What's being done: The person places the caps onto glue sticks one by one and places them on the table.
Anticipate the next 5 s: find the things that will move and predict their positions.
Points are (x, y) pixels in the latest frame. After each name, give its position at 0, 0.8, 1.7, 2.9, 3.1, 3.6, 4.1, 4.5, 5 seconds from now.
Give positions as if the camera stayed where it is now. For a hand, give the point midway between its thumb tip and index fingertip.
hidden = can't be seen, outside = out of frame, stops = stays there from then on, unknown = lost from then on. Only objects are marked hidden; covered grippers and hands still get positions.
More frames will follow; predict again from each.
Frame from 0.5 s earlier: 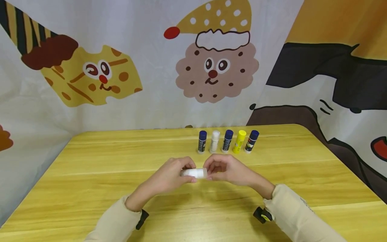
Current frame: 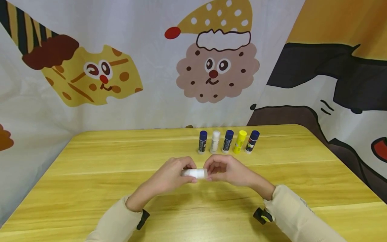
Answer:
white glue stick with translucent cap: (197, 173) (195, 173) (196, 171) (230, 159) (237, 156) (253, 150) (264, 144) stops
left hand: (197, 177) (196, 178) (198, 174) (179, 169) (174, 167) (162, 165) (150, 162) (140, 162) (134, 161)
right hand: (206, 175) (205, 176) (203, 173) (240, 157) (246, 153) (261, 145) (269, 138) stops

